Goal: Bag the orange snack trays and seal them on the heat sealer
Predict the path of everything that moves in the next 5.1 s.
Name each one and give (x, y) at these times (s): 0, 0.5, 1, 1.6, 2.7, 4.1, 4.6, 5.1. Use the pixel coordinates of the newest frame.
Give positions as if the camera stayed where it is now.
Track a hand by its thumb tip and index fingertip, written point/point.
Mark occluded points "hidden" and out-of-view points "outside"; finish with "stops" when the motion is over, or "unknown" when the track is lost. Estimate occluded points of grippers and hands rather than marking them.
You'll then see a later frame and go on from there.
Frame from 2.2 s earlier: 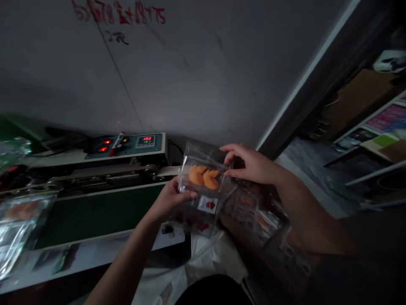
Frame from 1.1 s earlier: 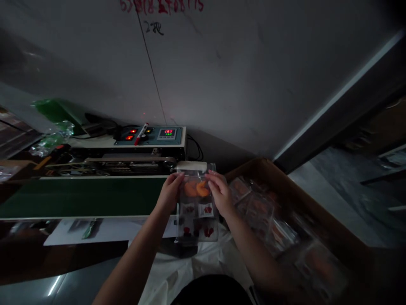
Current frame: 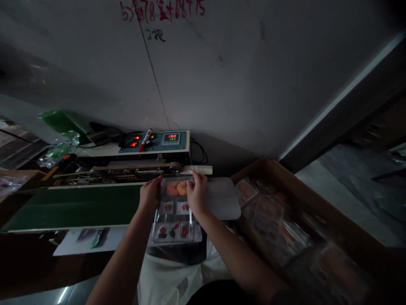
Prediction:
bagged orange snack tray: (177, 210) (191, 195) (191, 195) (191, 195) hidden hidden hidden hidden
bagged orange snack tray: hidden hidden (310, 205) (223, 212) (210, 220) (182, 207) (122, 199) (122, 199)

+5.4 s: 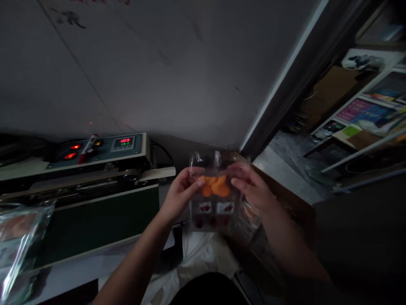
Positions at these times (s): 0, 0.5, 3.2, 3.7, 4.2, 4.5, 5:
bagged orange snack tray: (214, 196) (142, 233) hidden hidden hidden hidden hidden
bagged orange snack tray: hidden hidden (223, 182) (199, 205) (152, 252) (151, 252) (151, 256)
left hand: (205, 183)/(202, 170) (146, 203)/(146, 198) unknown
right hand: (234, 176)/(232, 168) (186, 174)/(184, 177) (232, 171)/(233, 172) (218, 184)/(213, 181) (179, 209)/(177, 205) (187, 222)/(192, 220) (189, 223)/(195, 226)

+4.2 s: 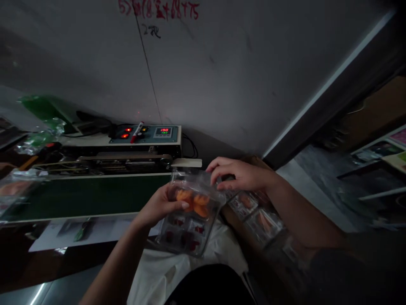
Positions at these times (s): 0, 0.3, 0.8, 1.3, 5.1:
bagged orange snack tray: (189, 217) (185, 219) (188, 219) (192, 207) (15, 197)
left hand: (190, 205)/(190, 189) (186, 205)/(189, 194) (186, 208)/(188, 201) (188, 197)/(186, 192) (177, 171)/(175, 175)
right hand: (217, 187)/(212, 185) (221, 201)/(222, 202) (225, 200)/(227, 206) (213, 173)/(207, 177) (202, 171)/(208, 159)

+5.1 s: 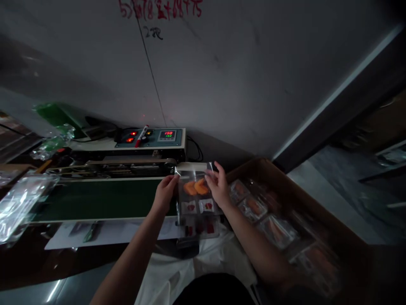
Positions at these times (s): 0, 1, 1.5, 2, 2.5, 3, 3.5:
bagged orange snack tray: (198, 202) (172, 199) (196, 194) stops
bagged orange snack tray: hidden hidden hidden (297, 215) (242, 211) (197, 203) (195, 204)
left hand: (180, 176)/(179, 180) (161, 173)/(159, 176) unknown
right hand: (207, 176)/(213, 163) (186, 175)/(189, 167) unknown

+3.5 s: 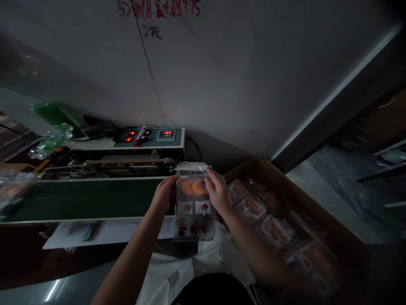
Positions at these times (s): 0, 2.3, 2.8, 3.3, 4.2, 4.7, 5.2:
bagged orange snack tray: hidden (327, 267) (327, 268) outside (200, 201) (195, 204) (198, 204)
right hand: (207, 180)/(204, 170) (332, 253)/(335, 253) (329, 255)/(332, 258) (384, 217)/(375, 222) (236, 159)/(235, 156) (207, 180)/(216, 162) (212, 178)/(212, 168)

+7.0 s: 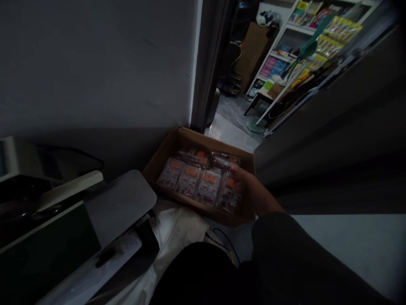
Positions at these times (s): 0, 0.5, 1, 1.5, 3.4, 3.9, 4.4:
bagged orange snack tray: hidden (228, 165) (37, 268) (32, 279) hidden hidden hidden
bagged orange snack tray: hidden (233, 196) hidden hidden (227, 165) (93, 215) (107, 228)

